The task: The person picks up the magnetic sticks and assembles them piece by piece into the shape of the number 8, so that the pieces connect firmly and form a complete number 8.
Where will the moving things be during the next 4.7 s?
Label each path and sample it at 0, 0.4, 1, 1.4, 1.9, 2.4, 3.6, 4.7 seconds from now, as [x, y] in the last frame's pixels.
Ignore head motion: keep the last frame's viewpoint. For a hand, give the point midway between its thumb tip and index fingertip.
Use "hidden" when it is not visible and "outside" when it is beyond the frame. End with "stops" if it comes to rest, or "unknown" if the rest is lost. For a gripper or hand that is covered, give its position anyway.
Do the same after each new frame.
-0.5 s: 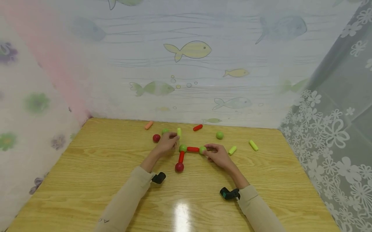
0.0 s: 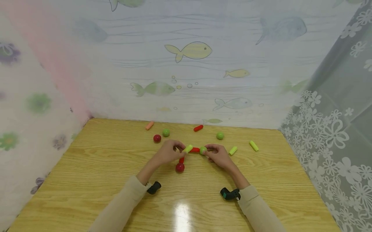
yellow magnetic stick: [187, 150] [191, 157] [192, 165] [192, 169] [191, 169] [192, 168] stops
left hand: [185, 152] [187, 159] [189, 165] stops
right hand: [202, 150] [202, 150] [202, 150] [202, 150] [202, 150] [202, 150] [211, 142] [219, 134]

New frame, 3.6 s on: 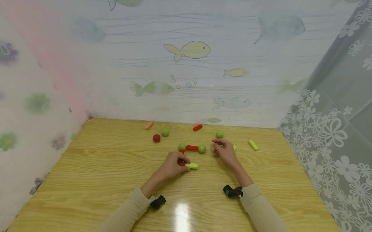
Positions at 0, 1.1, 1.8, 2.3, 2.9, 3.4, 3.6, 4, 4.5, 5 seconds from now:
yellow magnetic stick: [192, 166] [191, 165] [191, 164] [191, 164] [191, 164] [191, 164] [191, 164] [191, 162] [191, 160] [191, 158]
green magnetic ball: [219, 135] [219, 135] [220, 132] [212, 137] [204, 151] [201, 158] stops
left hand: [189, 167] [189, 166] [188, 165] [188, 165] [188, 165] [188, 165] [188, 165] [188, 163] [187, 161] [187, 159]
right hand: [211, 142] [218, 133] [218, 132] [211, 136] [202, 150] [200, 157] stops

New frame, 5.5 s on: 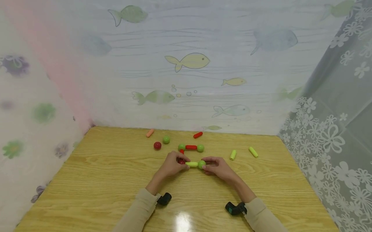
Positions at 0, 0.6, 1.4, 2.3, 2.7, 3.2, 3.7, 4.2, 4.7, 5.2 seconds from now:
yellow magnetic stick: [233, 155] [233, 155] hidden [233, 155] [232, 155] [229, 157] [225, 157] [218, 157] [209, 157] [204, 156]
right hand: [201, 164] [201, 163] [215, 150] [233, 151] [230, 152] [228, 157] [223, 156] [217, 156] [207, 155] [203, 154]

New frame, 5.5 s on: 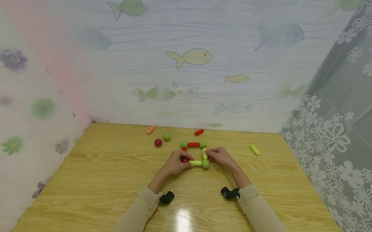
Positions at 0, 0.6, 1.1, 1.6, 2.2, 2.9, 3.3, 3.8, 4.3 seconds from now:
peach magnetic stick: [151, 130] [151, 130] [151, 130] [151, 130] [151, 130] [151, 130] [151, 130] [151, 134] [149, 137]
left hand: [192, 163] [192, 163] [192, 163] [189, 161] [184, 159] [151, 131] [149, 132] [148, 135] [147, 137]

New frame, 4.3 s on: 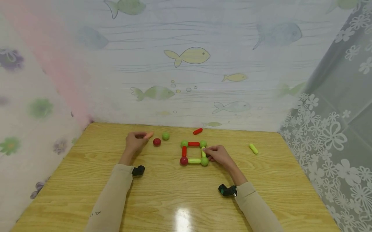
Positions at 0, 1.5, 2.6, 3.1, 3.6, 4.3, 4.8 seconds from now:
peach magnetic stick: [148, 136] [176, 171] [182, 171] stops
left hand: [146, 136] [176, 171] [182, 170] [183, 168] [182, 168] [182, 168] [169, 161]

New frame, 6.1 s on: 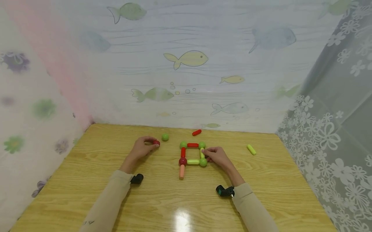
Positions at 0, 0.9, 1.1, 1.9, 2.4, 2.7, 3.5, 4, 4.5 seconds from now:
red magnetic ball: [156, 143] [169, 176] [175, 182] [180, 184] stops
left hand: [156, 143] [170, 177] [175, 183] [179, 184] stops

